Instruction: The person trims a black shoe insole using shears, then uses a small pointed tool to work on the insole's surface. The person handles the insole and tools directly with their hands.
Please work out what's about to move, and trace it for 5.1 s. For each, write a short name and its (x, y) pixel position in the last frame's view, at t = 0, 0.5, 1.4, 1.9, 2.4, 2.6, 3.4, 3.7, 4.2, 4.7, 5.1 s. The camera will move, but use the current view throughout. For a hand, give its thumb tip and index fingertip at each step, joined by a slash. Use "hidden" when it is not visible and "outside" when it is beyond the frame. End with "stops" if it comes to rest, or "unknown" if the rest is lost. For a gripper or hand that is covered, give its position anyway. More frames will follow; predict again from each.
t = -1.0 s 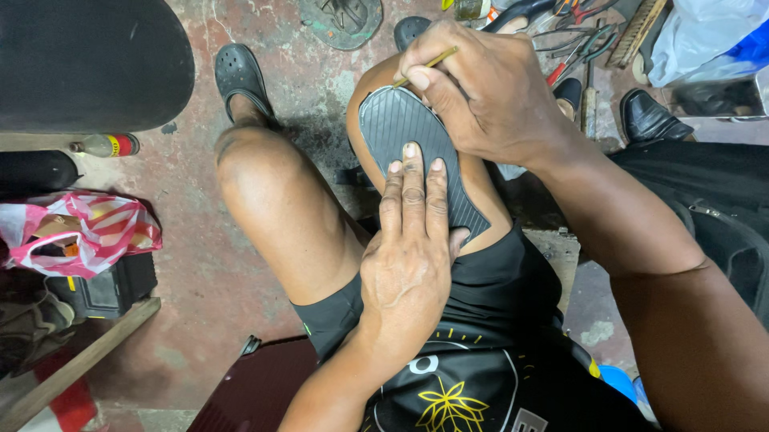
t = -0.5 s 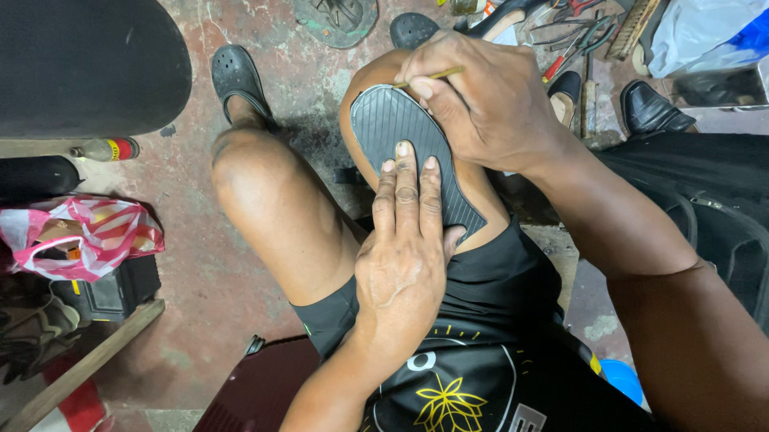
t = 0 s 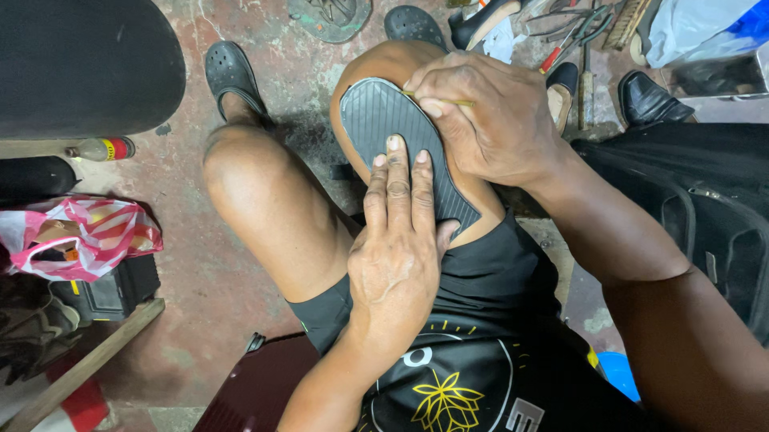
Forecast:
black ribbed insole: (402, 142) (405, 146) (411, 146) (411, 149) (418, 154) (419, 155) (425, 157) (450, 186) (454, 195) stops
thin yellowish pointed tool: (447, 101) (471, 132) (490, 178) (495, 207) (513, 237) (519, 244) (530, 253) (566, 263) (514, 264) (563, 239) (525, 254)
left hand: (452, 223)/(417, 151) (455, 224)/(418, 155) (459, 227)/(425, 157) (460, 228)/(427, 159) (461, 234)/(429, 166) (461, 236)/(429, 167) (461, 237)/(432, 169) (464, 242)/(431, 173) (470, 239)/(441, 175) stops
right hand: (418, 96)/(426, 90) (446, 126)/(452, 120) (471, 170)/(482, 164) (472, 193)/(482, 191) (487, 221)/(499, 223) (491, 228)/(504, 229) (504, 241)/(515, 242) (546, 257)/(541, 252) (491, 257)/(501, 253) (549, 232)/(551, 228) (503, 244)/(512, 242)

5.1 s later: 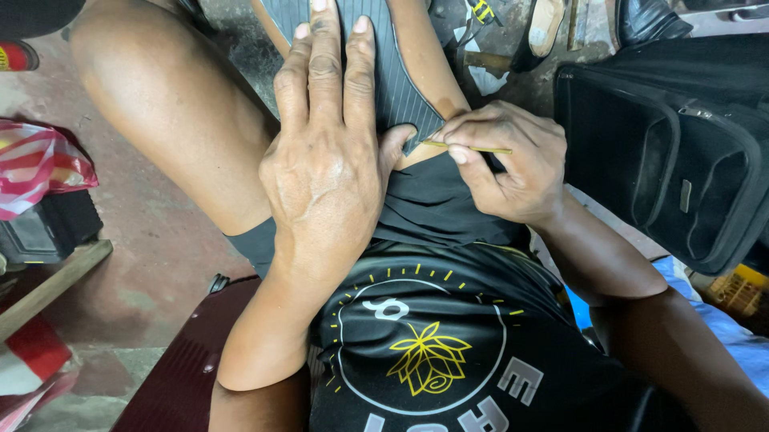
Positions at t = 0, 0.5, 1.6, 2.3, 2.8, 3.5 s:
black ribbed insole: (384, 58) (385, 60) (352, 42) (353, 54) (359, 60) (365, 57)
thin yellowish pointed tool: (475, 149) (572, 77) (396, 153) (384, 156) (389, 156) (434, 136)
left hand: (407, 130)/(354, 22) (409, 133)/(357, 17) (395, 143)/(287, 8) (402, 150)/(284, 20) (403, 155)/(299, 26) (399, 136)/(339, 63)
right hand: (448, 138)/(458, 132) (556, 78)/(558, 64) (385, 154)/(385, 148) (377, 157)/(381, 157) (382, 162)/(384, 152) (417, 118)/(422, 116)

